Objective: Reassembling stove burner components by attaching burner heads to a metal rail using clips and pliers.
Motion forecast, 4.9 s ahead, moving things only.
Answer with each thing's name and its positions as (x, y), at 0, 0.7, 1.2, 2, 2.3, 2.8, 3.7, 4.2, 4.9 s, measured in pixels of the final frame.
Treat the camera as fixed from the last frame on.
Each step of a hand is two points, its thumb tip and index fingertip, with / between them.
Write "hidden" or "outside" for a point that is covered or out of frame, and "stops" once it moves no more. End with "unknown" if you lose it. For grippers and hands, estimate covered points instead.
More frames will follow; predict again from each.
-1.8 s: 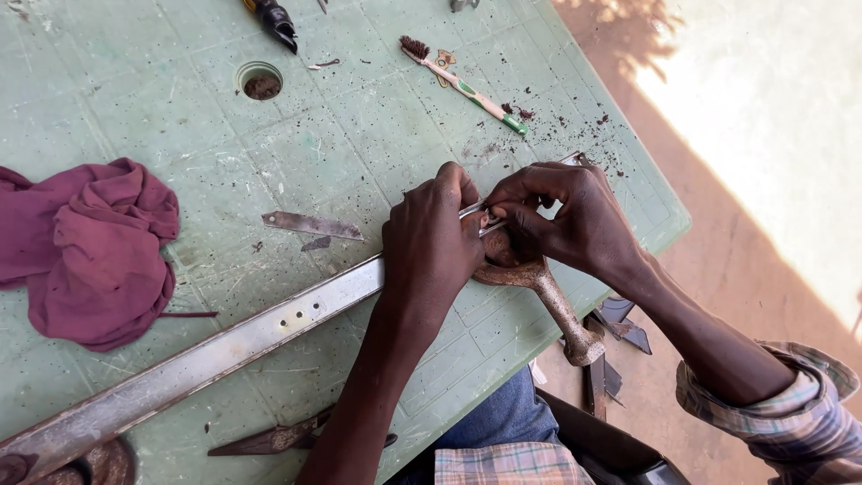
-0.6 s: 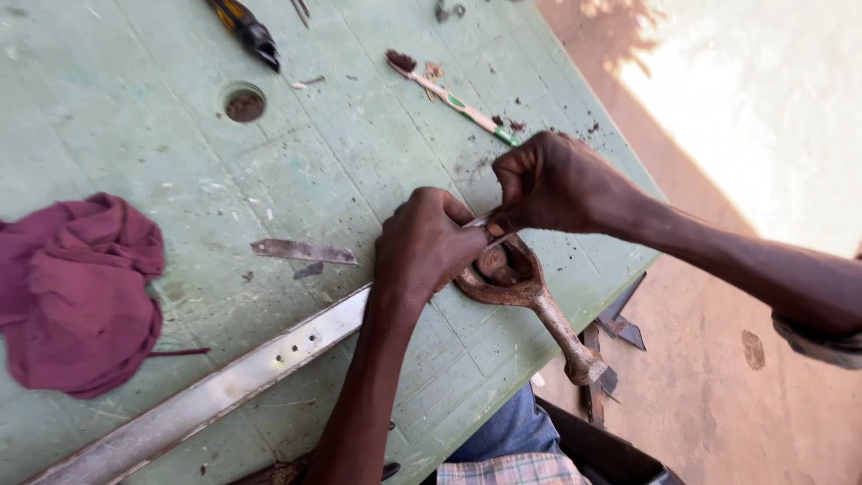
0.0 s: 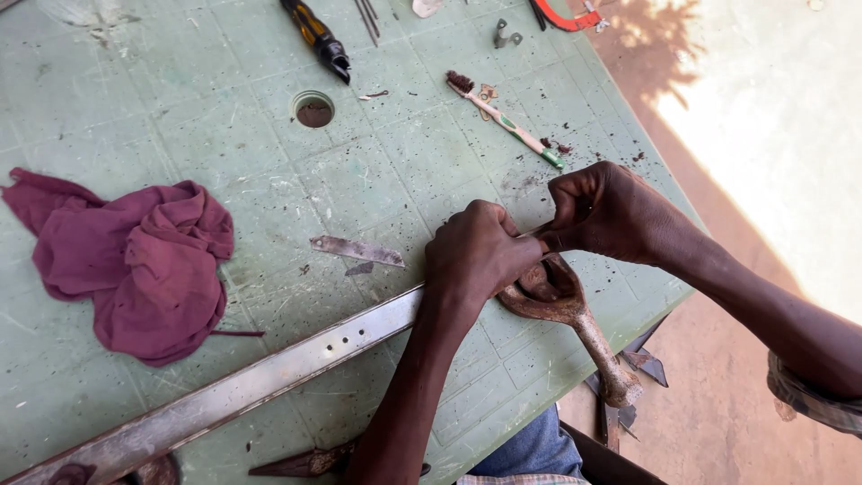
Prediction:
long silver metal rail: (345, 341) (347, 337) (346, 338) (375, 327) (406, 306) (439, 279) (413, 292) (426, 282) (398, 314)
left hand: (529, 246)/(519, 246) (531, 252)/(517, 252) (522, 250)/(513, 252) (539, 245)/(525, 252) (540, 246)/(530, 251) (536, 253)/(531, 231) (522, 255)/(536, 227) (533, 246)/(552, 234) (526, 312)/(529, 259)
right hand: (542, 244)/(564, 232) (490, 146)/(492, 122) (429, 92)/(427, 96) (570, 246)/(589, 231) (583, 244)/(606, 225) (588, 238)/(615, 207) (586, 233)/(610, 223) (587, 233)/(610, 229) (599, 237)/(548, 237)

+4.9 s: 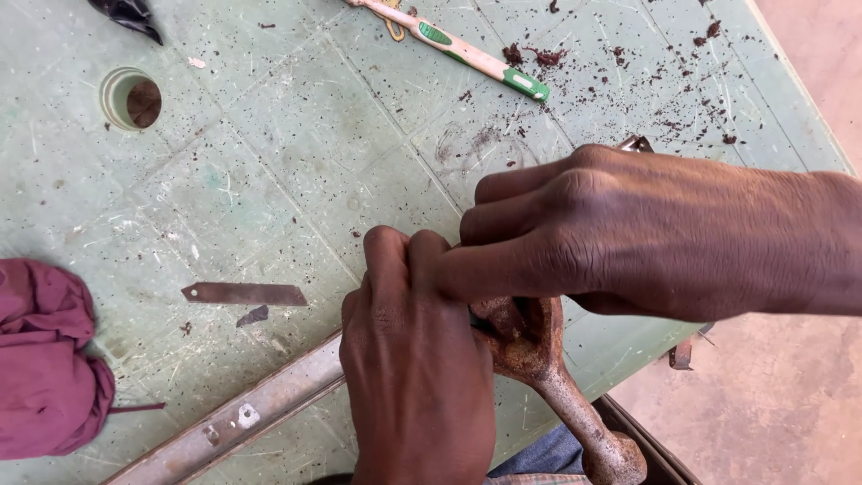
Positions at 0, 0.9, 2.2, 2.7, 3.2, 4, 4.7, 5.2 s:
long silver metal rail: (232, 424) (225, 416) (222, 415) (220, 414) (223, 411) (222, 406) (229, 405) (209, 426)
left hand: (472, 341)/(458, 280) (468, 351)/(456, 277) (426, 310)/(458, 281) (438, 339)/(455, 289) (399, 326)/(443, 300) (443, 307)/(440, 299) (411, 335)/(397, 294) outside
right hand: (561, 252)/(449, 283) (481, 249)/(497, 240) (523, 252)/(530, 301) (533, 265)/(552, 325) (491, 294)/(543, 326) (571, 290)/(560, 332) (528, 302)/(546, 321) (221, 448)/(203, 467)

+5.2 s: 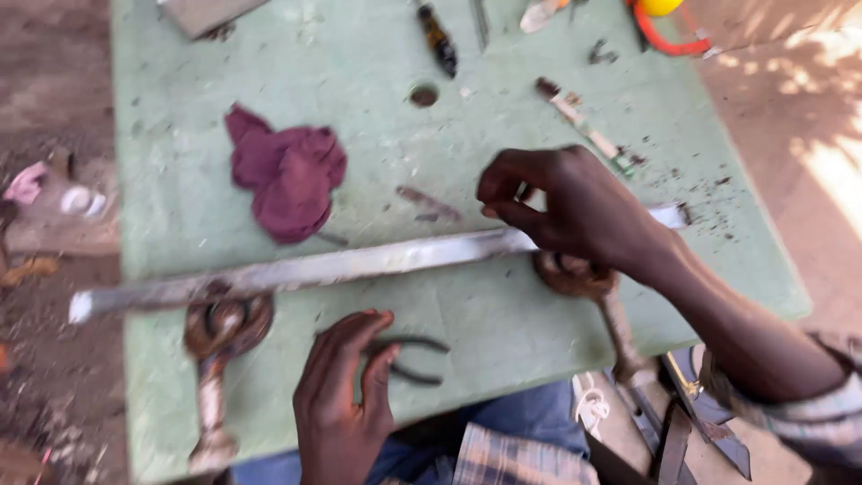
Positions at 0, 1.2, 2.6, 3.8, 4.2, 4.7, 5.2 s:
long silver metal rail: (391, 259) (391, 259) (396, 267) (403, 268) (413, 260) stops
left hand: (387, 345)/(390, 319) (386, 388)/(385, 351) (517, 251)/(537, 262) (504, 254)/(537, 254) (504, 256)/(534, 254) (508, 247)/(540, 257) (511, 247)/(540, 256)
right hand: (497, 199)/(493, 198) (415, 197)/(424, 194) (594, 231)/(584, 224) (588, 231)/(592, 238) (586, 233)/(593, 232) (590, 237)/(568, 234) (589, 250)/(567, 233)

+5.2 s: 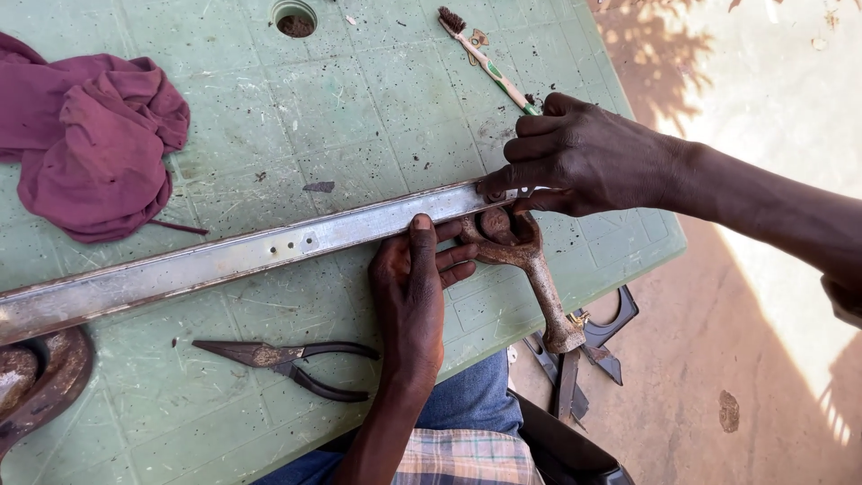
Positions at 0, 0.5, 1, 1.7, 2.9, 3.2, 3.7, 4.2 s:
long silver metal rail: (291, 245) (288, 247) (290, 238) (275, 237) stops
left hand: (420, 213)/(453, 221) (416, 221)/(447, 216) (418, 214)/(454, 221) (469, 225)/(478, 196) (461, 214)/(479, 181) (461, 210)/(480, 186) (464, 210)/(480, 184) (457, 213)/(488, 178)
right hand: (507, 209)/(481, 191) (511, 211)/(494, 181) (544, 195)/(548, 167) (515, 284)/(542, 251) (487, 213)/(493, 180) (502, 215)/(495, 184) (492, 214)/(491, 186) (490, 208)/(493, 185)

